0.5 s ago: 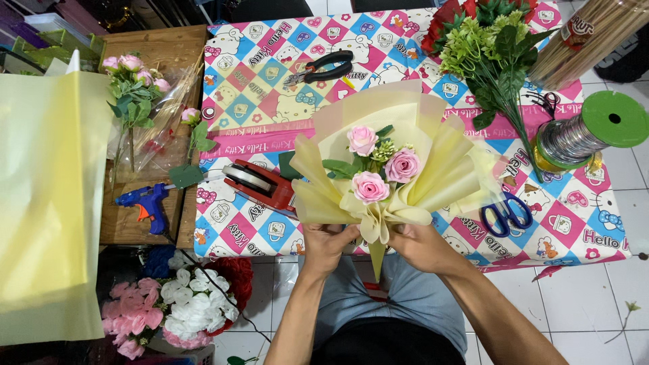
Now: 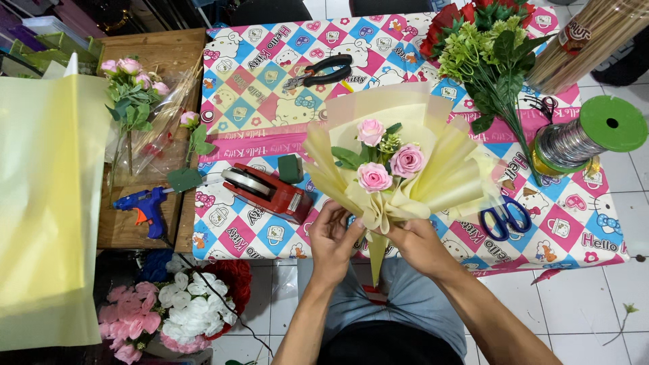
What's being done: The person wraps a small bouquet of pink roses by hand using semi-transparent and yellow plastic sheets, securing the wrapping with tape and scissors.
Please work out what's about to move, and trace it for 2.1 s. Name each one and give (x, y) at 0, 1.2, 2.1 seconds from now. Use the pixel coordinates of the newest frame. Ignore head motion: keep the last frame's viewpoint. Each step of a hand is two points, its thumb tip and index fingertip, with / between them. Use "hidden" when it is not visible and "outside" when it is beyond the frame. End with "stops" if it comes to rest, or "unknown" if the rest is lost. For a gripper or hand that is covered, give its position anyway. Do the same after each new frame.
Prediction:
left hand: (367, 220)/(355, 198) (319, 189)/(304, 186) (370, 215)/(347, 184)
right hand: (369, 224)/(360, 200) (376, 217)/(382, 182) (372, 220)/(372, 187)

